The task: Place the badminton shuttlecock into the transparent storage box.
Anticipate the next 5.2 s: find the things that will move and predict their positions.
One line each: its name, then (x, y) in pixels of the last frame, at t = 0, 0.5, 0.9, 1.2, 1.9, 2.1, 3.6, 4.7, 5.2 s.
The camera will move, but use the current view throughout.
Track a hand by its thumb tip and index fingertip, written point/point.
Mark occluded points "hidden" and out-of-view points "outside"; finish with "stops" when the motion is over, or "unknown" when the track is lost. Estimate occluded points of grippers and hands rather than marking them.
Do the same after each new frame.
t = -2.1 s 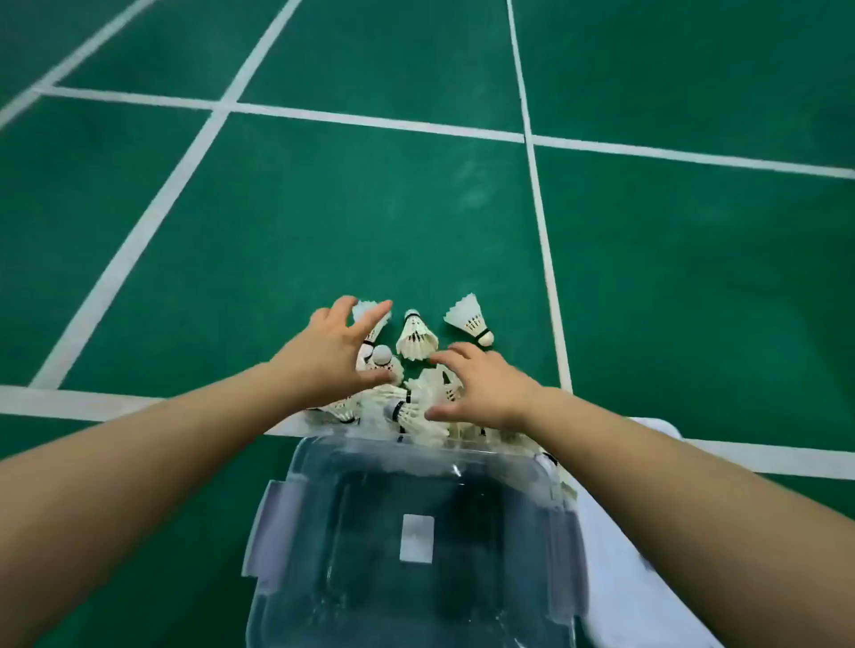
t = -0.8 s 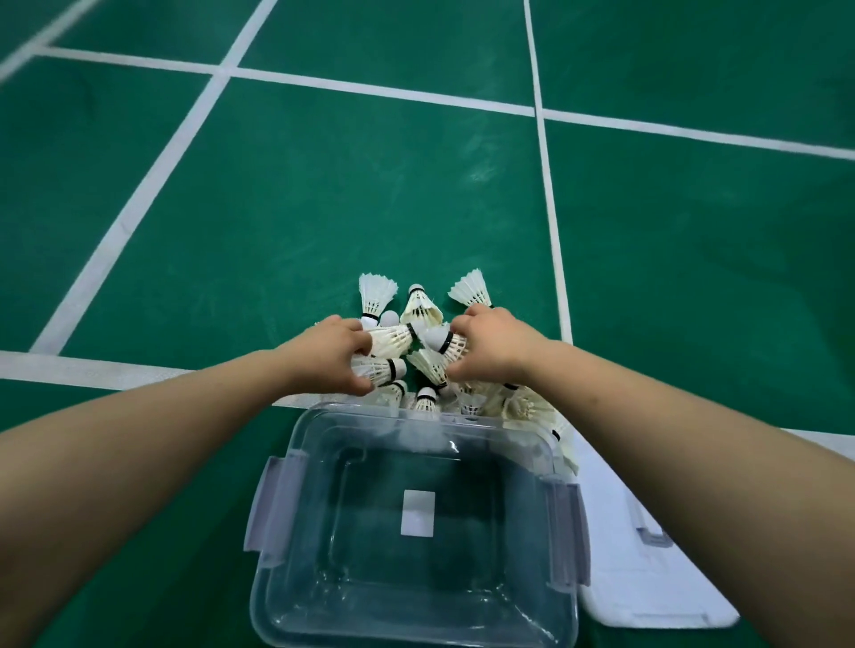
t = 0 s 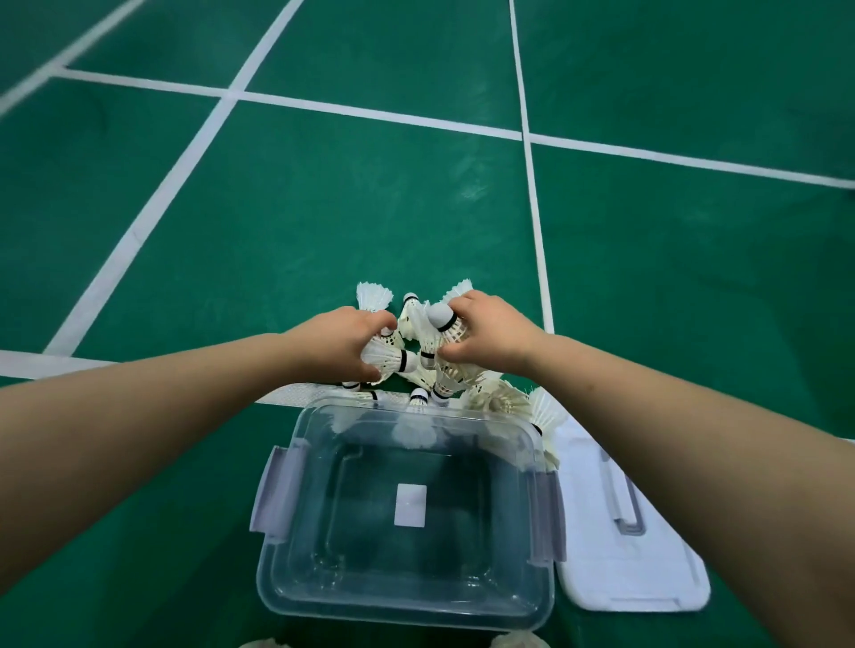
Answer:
white feather shuttlecock: (450, 323) (431, 354) (462, 328) (450, 349) (465, 346) (469, 336) (470, 308) (464, 335) (502, 309)
white feather shuttlecock: hidden hidden hidden hidden hidden hidden (432, 341) (426, 346) (416, 348)
white feather shuttlecock: (389, 358) (392, 377) (384, 361) (401, 380) (387, 380) (386, 379) (411, 355) (396, 357) (381, 357)
white feather shuttlecock: hidden hidden hidden hidden hidden hidden (402, 317) (386, 309) (369, 314)
left hand: (382, 370)/(395, 325) (393, 385)/(423, 309) (382, 363)/(400, 291) (397, 384)/(432, 309) (385, 377)/(388, 363) (381, 376)/(386, 362) (420, 380)/(394, 339) (396, 379)/(387, 335) (378, 381)/(371, 339)
right hand: (438, 350)/(453, 331) (428, 378)/(433, 357) (453, 347)/(453, 320) (445, 373)/(440, 345) (452, 366)/(459, 348) (449, 354)/(456, 337) (436, 307)/(454, 313) (452, 313)/(448, 324) (489, 283)/(491, 292)

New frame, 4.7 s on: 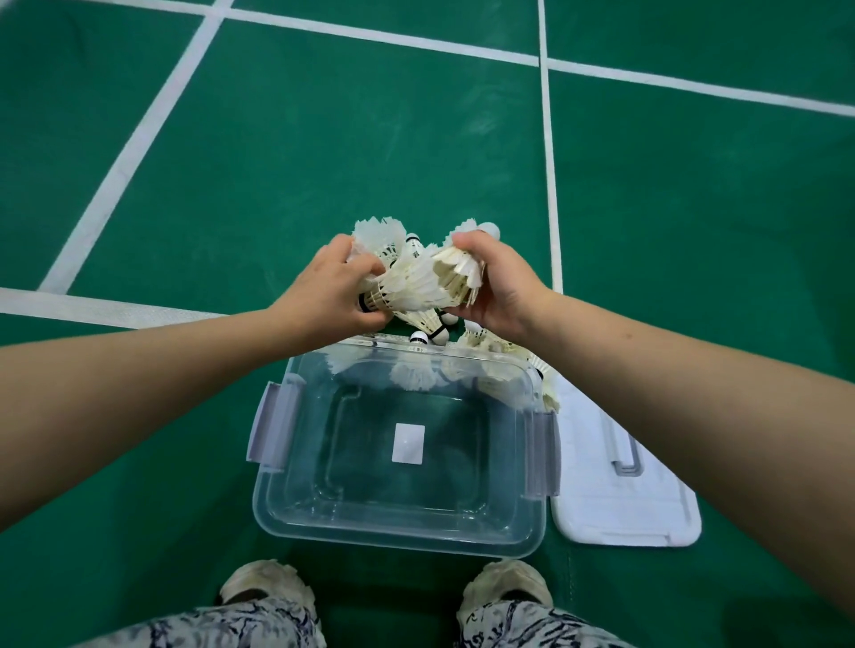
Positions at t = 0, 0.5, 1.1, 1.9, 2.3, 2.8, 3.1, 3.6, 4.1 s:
white feather shuttlecock: (461, 267) (504, 240) (394, 358) (345, 401) (359, 418) stops
white feather shuttlecock: (422, 281) (411, 283) (364, 276) (376, 294) (387, 262) (405, 315) (427, 381) (405, 426) (395, 402)
white feather shuttlecock: (390, 293) (374, 292) (324, 285) (340, 304) (347, 277) (363, 334) (338, 360) (351, 355) (355, 360)
white feather shuttlecock: (379, 240) (361, 246) (308, 242) (324, 259) (331, 232) (349, 280) (333, 306) (347, 300) (355, 305)
left hand: (390, 315)/(381, 270) (371, 317)/(364, 273) (330, 309)/(314, 264) (337, 325)/(331, 283) (345, 301)/(332, 255) (349, 362)/(344, 311) (327, 385)/(325, 337) (343, 371)/(340, 323) (349, 376)/(346, 326)
right hand: (449, 243)/(444, 254) (490, 211)/(492, 222) (375, 378)/(390, 340) (355, 403)/(353, 378) (339, 363)/(362, 361) (400, 321)/(428, 344) (448, 368)/(466, 388) (421, 420)/(420, 440) (415, 405)/(402, 396)

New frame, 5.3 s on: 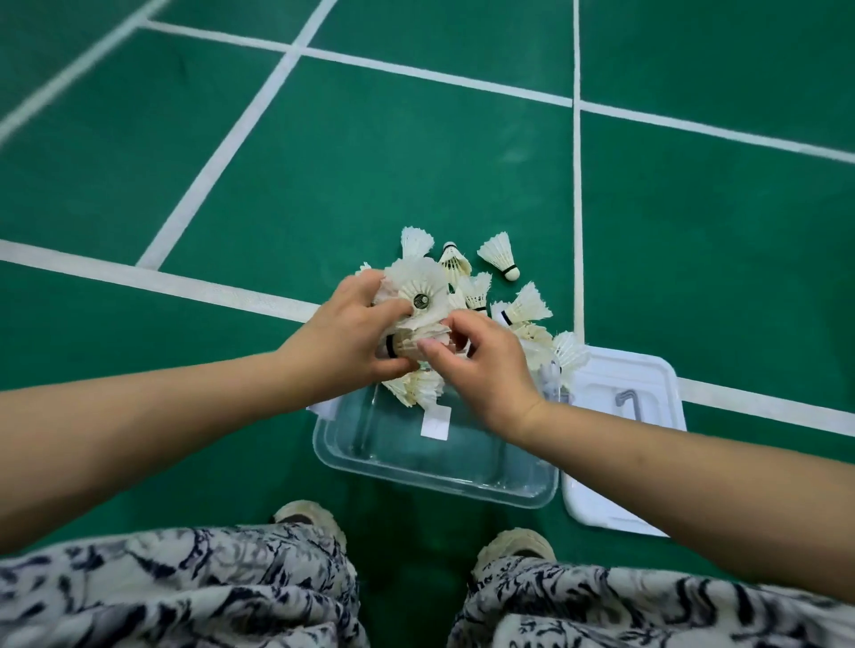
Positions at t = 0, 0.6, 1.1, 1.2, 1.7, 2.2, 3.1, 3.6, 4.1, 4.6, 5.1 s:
white feather shuttlecock: (417, 345) (469, 383) (471, 381) (474, 383) (451, 391) hidden hidden hidden hidden hidden hidden
white feather shuttlecock: (417, 291) (428, 347) (426, 349) (426, 348) (426, 357) (428, 367) (467, 372) (484, 381) (475, 386) (463, 386) (462, 398)
white feather shuttlecock: hidden hidden hidden hidden hidden hidden (452, 393) (458, 382) (441, 378) (430, 373) (424, 368)
left hand: (420, 366)/(407, 315) (428, 406)/(423, 334) (430, 407)/(422, 335) (431, 406)/(422, 334) (431, 412)/(424, 343) (429, 414)/(425, 354) (464, 422)/(465, 357) (463, 419)/(490, 344) (452, 409)/(468, 338) (443, 405)/(456, 334) (437, 399)/(445, 328)
right hand: (417, 340)/(437, 353) (487, 385)/(486, 401) (492, 386)/(489, 397) (496, 387)/(492, 397) (474, 403)/(466, 405) (450, 413)/(459, 385) (467, 388)/(468, 384) (483, 378)/(486, 374) (492, 384)/(488, 388) (480, 397)/(478, 400) (473, 413)/(477, 395)

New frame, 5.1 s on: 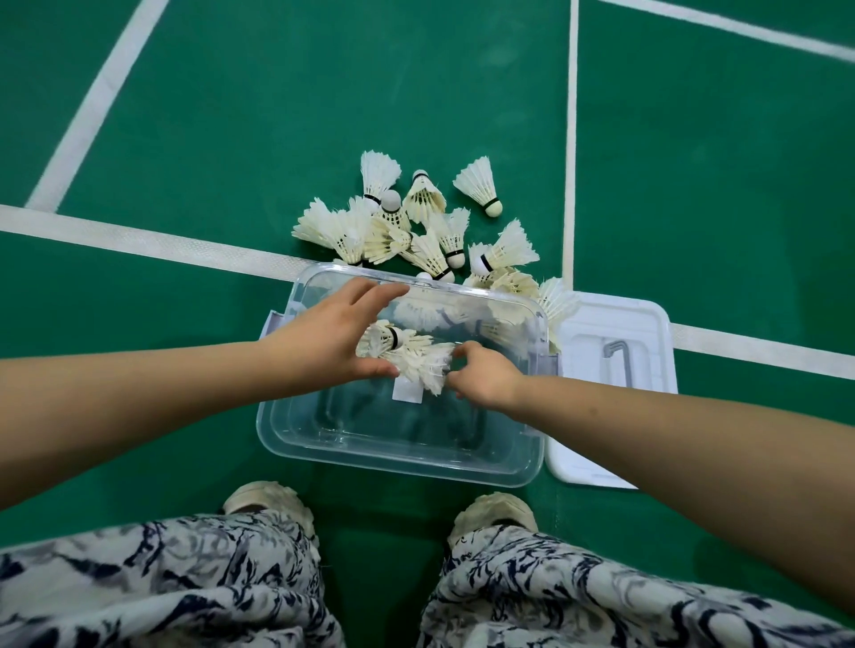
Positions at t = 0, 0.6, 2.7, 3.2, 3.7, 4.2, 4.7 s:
white feather shuttlecock: (382, 338) (436, 328) (447, 350) (448, 352) (460, 361) stops
white feather shuttlecock: (508, 249) (508, 249) (508, 249) (508, 249) (498, 252) (488, 256) (486, 251)
left hand: (402, 370)/(409, 283) (462, 350)/(445, 266) (413, 430)/(420, 350) (425, 378)/(440, 321) (470, 287)/(478, 228) (436, 261)/(446, 210) (429, 267)/(435, 220)
right hand: (447, 375)/(452, 353) (425, 392)/(422, 320) (468, 357)/(464, 359) (450, 359)/(461, 342) (505, 256)/(487, 231) (499, 282)/(469, 233) (495, 238)/(493, 237)

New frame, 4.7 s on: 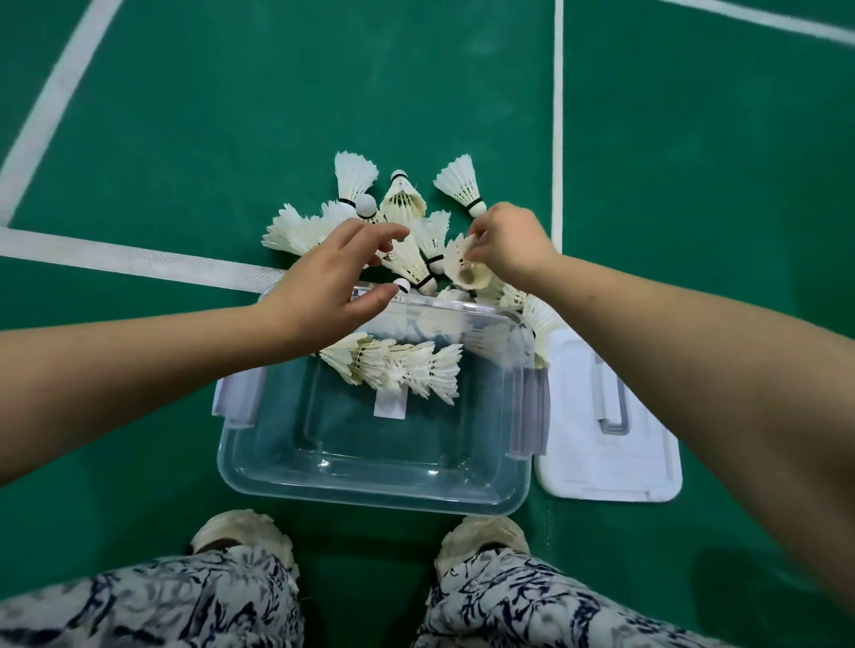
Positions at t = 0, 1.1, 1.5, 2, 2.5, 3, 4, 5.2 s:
white feather shuttlecock: (466, 258) (383, 364) (374, 360) (348, 433) (333, 439) stops
white feather shuttlecock: (468, 271) (355, 372) (349, 367) (333, 330) (337, 327) (351, 364) (405, 416) (366, 432)
left hand: (398, 283)/(405, 230) (359, 390)/(382, 333) (352, 390)/(353, 307) (327, 350)/(331, 297) (334, 350)/(334, 301) (345, 374)/(340, 334) (379, 397)/(383, 348) (363, 337)/(376, 323)
right hand: (475, 244)/(473, 242) (362, 346)/(387, 368) (370, 360)/(378, 378) (369, 432)/(371, 441) (357, 437)/(366, 441) (371, 385)/(377, 381) (420, 386)/(431, 408) (372, 364)/(374, 372)

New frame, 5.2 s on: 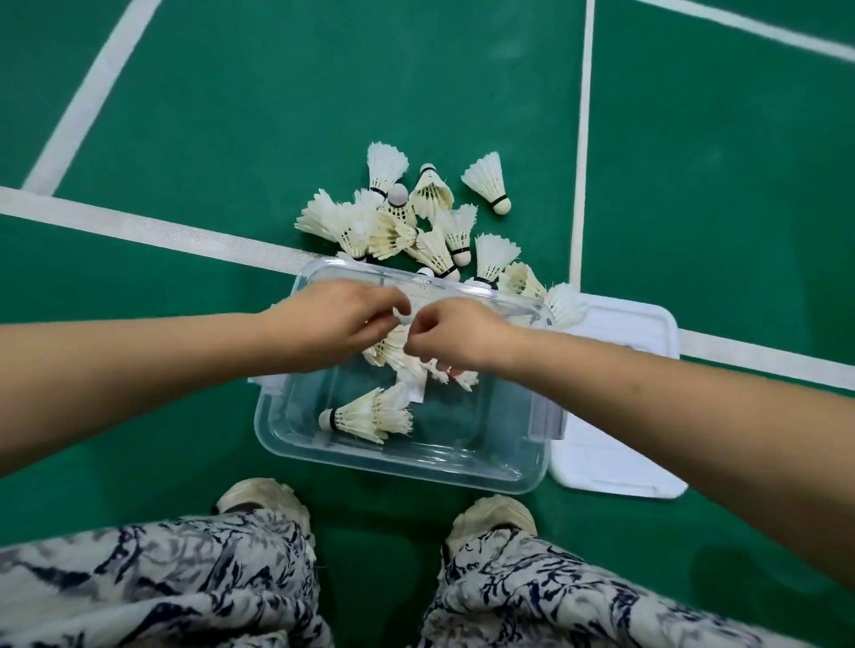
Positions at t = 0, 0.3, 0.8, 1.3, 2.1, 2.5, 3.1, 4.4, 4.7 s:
white feather shuttlecock: (493, 258) (490, 256) (484, 254) (479, 252) (473, 255) (489, 273) (496, 185) (408, 416) (405, 421)
white feather shuttlecock: hidden hidden hidden hidden hidden (486, 282) (471, 268) (393, 342) (391, 350)
white feather shuttlecock: (457, 233) (457, 233) (457, 233) (468, 222) (499, 220) (494, 225) stops
left hand: (402, 315)/(410, 304) (403, 248)/(410, 244) (396, 245)/(406, 240) (395, 263)/(402, 258) (394, 262)/(401, 258) (399, 263)/(408, 257) (476, 281)/(463, 259) (394, 341)/(392, 317) (392, 356)/(394, 325)
right hand: (405, 343)/(407, 350) (454, 242)/(449, 224) (462, 285)/(458, 255) (482, 280)/(474, 278) (459, 284)/(483, 291) (475, 261)/(493, 271) (481, 231)/(487, 234) (411, 403)/(407, 407) (417, 407)/(401, 405)

